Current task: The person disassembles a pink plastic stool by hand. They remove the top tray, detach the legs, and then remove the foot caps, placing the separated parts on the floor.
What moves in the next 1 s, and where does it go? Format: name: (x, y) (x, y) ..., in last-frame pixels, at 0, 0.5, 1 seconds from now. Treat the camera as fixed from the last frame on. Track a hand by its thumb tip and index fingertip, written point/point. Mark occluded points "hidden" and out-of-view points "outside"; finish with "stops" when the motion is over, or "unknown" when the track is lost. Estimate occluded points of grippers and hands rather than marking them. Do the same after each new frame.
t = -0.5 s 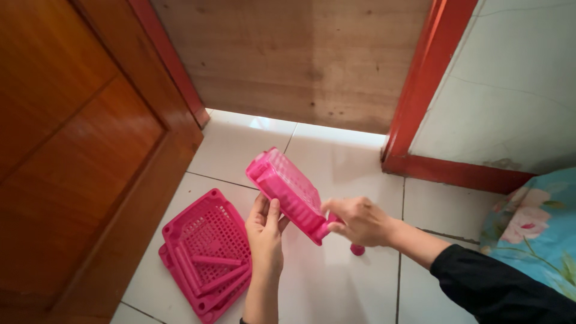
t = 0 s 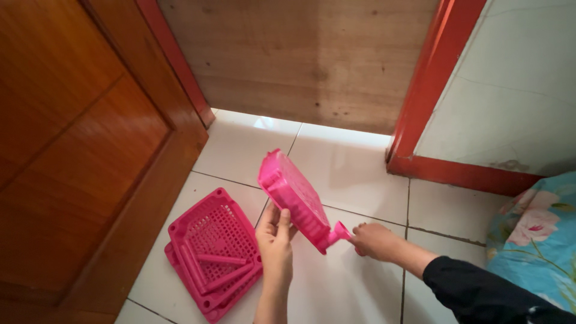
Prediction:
pink flared foot cap: (339, 233) (342, 239) (342, 245)
pink flared foot cap: (355, 237) (352, 229) (351, 189)
left hand: (285, 209)/(284, 192) (290, 215)/(290, 196) (299, 218)/(298, 198)
right hand: (363, 250)/(361, 246) (360, 227)/(348, 222) (356, 187)/(346, 181)

